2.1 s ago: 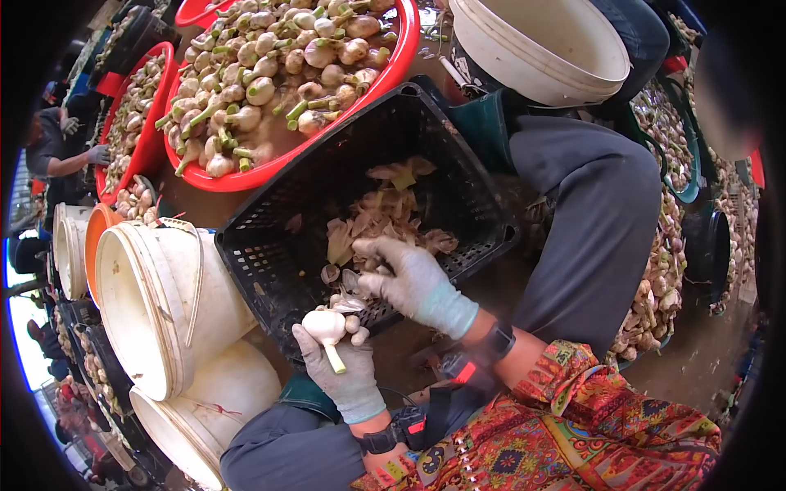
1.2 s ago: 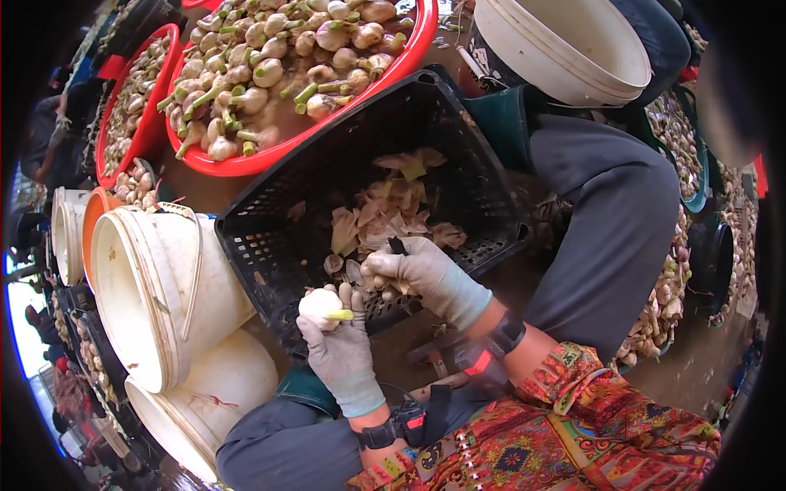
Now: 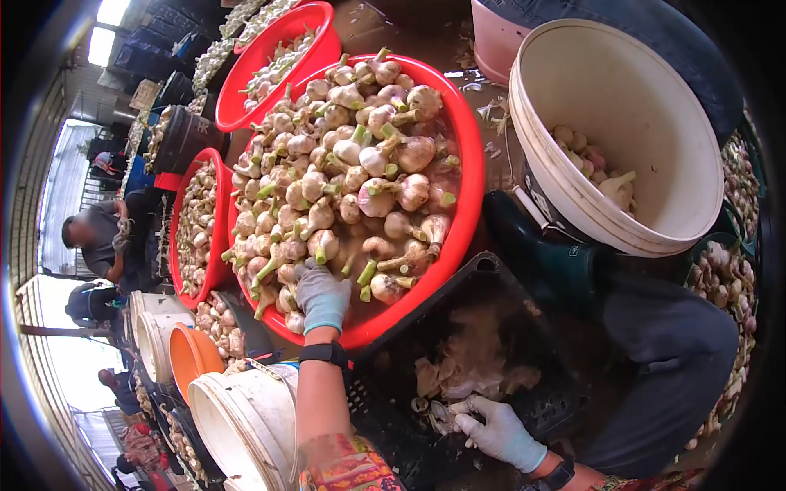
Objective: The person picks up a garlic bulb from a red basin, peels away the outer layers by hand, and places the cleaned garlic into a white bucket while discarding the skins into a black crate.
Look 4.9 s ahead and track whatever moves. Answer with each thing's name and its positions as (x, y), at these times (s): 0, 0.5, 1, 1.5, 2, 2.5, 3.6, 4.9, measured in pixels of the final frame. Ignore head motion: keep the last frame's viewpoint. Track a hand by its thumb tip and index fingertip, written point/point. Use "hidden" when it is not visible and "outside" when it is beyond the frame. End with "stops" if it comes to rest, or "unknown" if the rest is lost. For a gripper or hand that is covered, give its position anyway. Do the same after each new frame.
garlic bulb: hidden (305, 286) outside outside (411, 481) outside outside (408, 488)
small black-handled knife: (474, 412) (484, 418) hidden hidden hidden outside (446, 474) (432, 478)
left hand: (333, 277)/(302, 252) (306, 292)/(295, 272) outside/(391, 483) (385, 486)/(398, 486) (377, 483)/(399, 476) outside outside/(414, 488) outside/(395, 483)
right hand: (459, 419)/(456, 413) (467, 423)/(460, 418) outside/(415, 481) outside (428, 483)/(424, 474) outside outside/(430, 485) (424, 490)/(436, 476)

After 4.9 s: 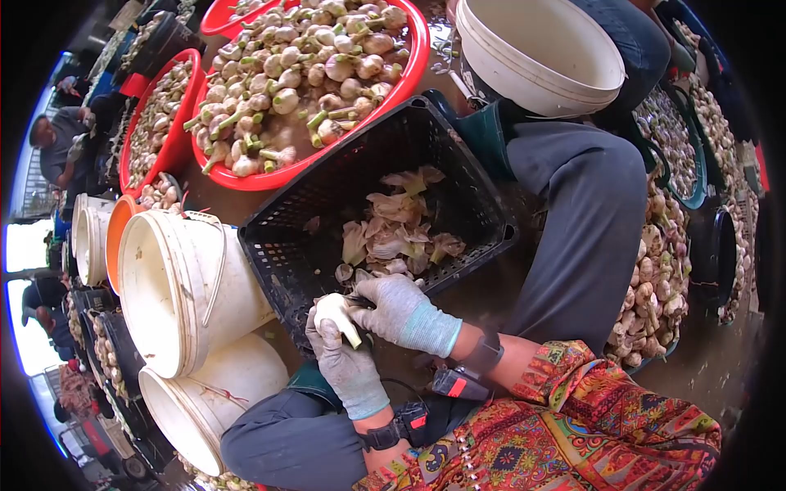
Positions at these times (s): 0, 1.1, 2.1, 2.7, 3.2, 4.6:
garlic bulb: (333, 312) (343, 308) (344, 314) (288, 341) hidden hidden
small black-handled knife: (359, 301) (364, 294) (361, 294) (388, 259) (396, 248) hidden
left hand: (322, 326)/(318, 306) (335, 324)/(341, 306) (324, 328)/(351, 319) (287, 360)/(296, 351) (161, 206)/(174, 183) (299, 328)/(319, 309)
right hand: (350, 315)/(363, 303) (344, 315)/(350, 294) (346, 306)/(354, 299) (366, 267)/(369, 277) (374, 259)/(371, 258) (351, 357)/(334, 336)

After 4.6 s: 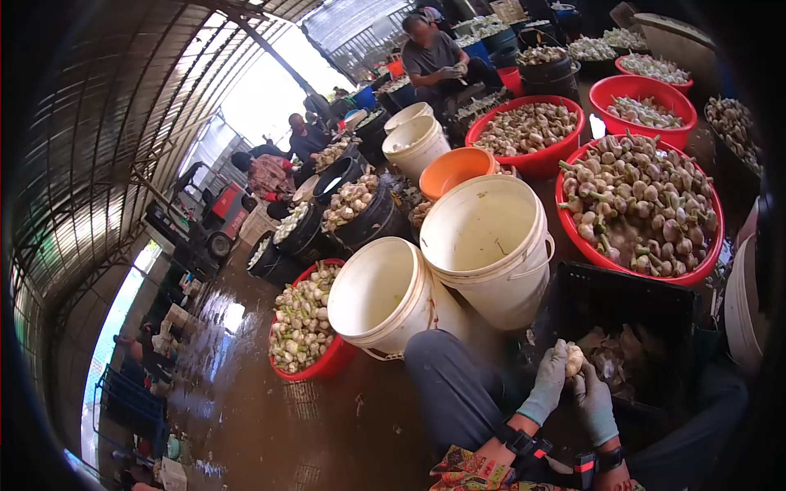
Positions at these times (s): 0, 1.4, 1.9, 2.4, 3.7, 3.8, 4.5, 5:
garlic bulb: (571, 358) (589, 361) (582, 356) (604, 350) hidden hidden hidden hidden
small black-handled knife: hidden (614, 361) hidden hidden (636, 357) (640, 352) (634, 352) (642, 352)
left hand: (559, 340)/(571, 345) (586, 351)/(588, 354) (576, 355)/(584, 345) (600, 368)/(604, 361) (641, 256)/(634, 251) (636, 266)/(630, 260) (639, 250)/(635, 252) (619, 248)/(619, 242)
right hand: (577, 377)/(578, 360) (607, 356)/(605, 355) (591, 366)/(593, 365) (599, 364)/(606, 361) (632, 349)/(627, 344) (638, 342)/(631, 341) (631, 342)/(624, 347) (639, 341)/(631, 344)

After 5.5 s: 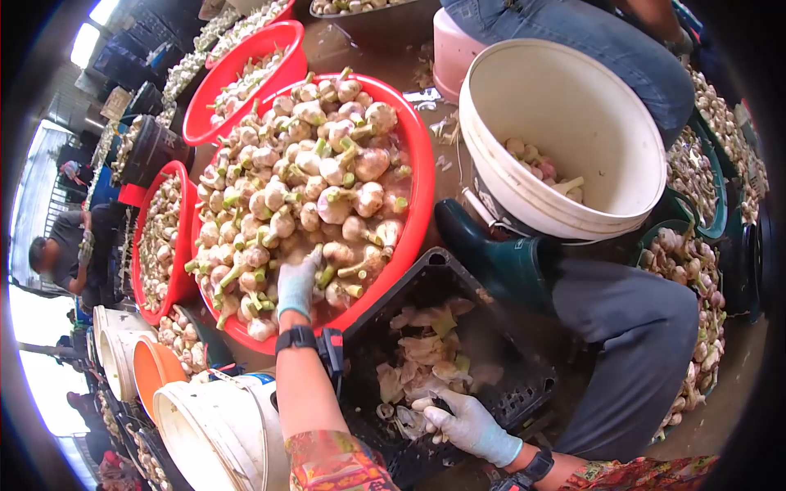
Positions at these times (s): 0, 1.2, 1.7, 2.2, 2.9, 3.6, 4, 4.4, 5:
garlic bulb: hidden hidden hidden hidden (407, 473) outside (393, 471) (374, 484) outside
small black-handled knife: (441, 405) hidden hidden hidden (430, 434) (400, 483) (410, 465) (433, 446) (427, 445)

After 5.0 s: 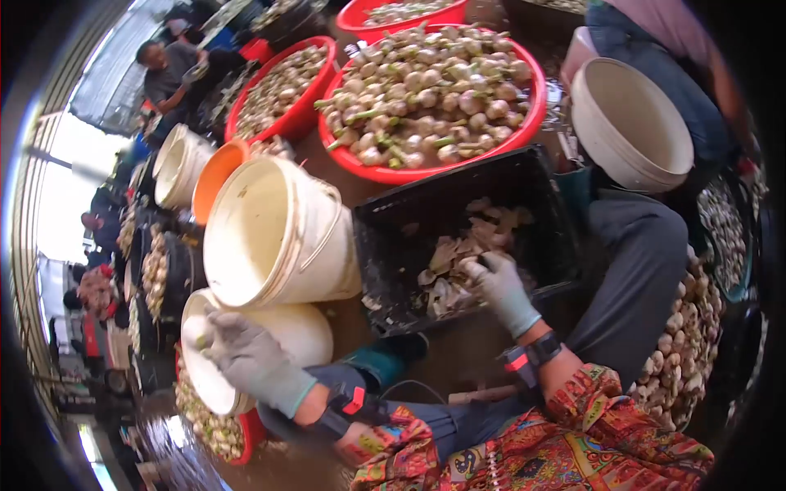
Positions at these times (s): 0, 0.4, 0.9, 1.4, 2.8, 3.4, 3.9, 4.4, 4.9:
garlic bulb: hidden hidden (425, 203) (416, 304) (415, 314) (442, 304) (438, 299) (422, 300) (445, 289)
small black-handled knife: (484, 263) (494, 255) hidden hidden hidden hidden hidden hidden (468, 272)
left hand: (203, 343)/(202, 312) (426, 158)/(415, 148) (402, 190)/(426, 191) (389, 303)/(410, 294) (396, 307)/(414, 304) (425, 303)/(436, 290) (426, 304)/(431, 295) (395, 298)/(410, 279) (435, 293)/(432, 279)
right hand: (468, 263)/(466, 269) (484, 250)/(480, 257) (477, 249)/(476, 227) (441, 317)/(432, 290) (452, 307)/(444, 317) (459, 304)/(463, 299) (453, 286)/(444, 289) (480, 264)/(494, 258) (458, 283)/(463, 286)

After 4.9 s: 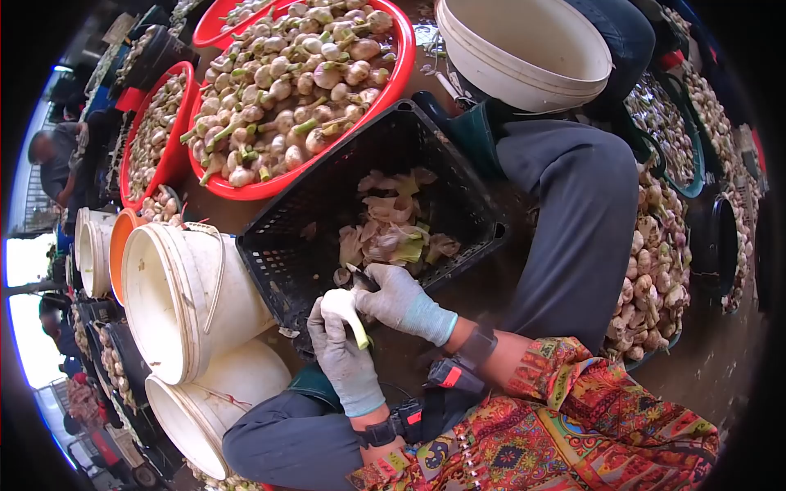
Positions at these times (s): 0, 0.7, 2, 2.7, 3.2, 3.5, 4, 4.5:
garlic bulb: (340, 307) (316, 310) hidden hidden hidden hidden hidden hidden
garlic bulb: hidden hidden (311, 272) (326, 331) (342, 329) (346, 320) (310, 329) (335, 311)
small black-handled knife: (361, 277) (382, 258) hidden hidden (367, 315) (372, 298) (391, 253) (363, 296)
left hand: (329, 317)/(324, 299) (321, 327)/(319, 311) (281, 275)/(307, 260) (299, 335)/(319, 319) (314, 325)/(333, 303) (343, 319)/(341, 300) (289, 342)/(291, 310) (320, 322)/(322, 300)
right hand: (351, 296)/(362, 292) (369, 268)/(376, 245) (349, 287)/(343, 248) (359, 316)/(350, 331) (364, 329)/(364, 311) (357, 317)/(354, 297) (390, 261)/(394, 249) (356, 311)/(365, 299)

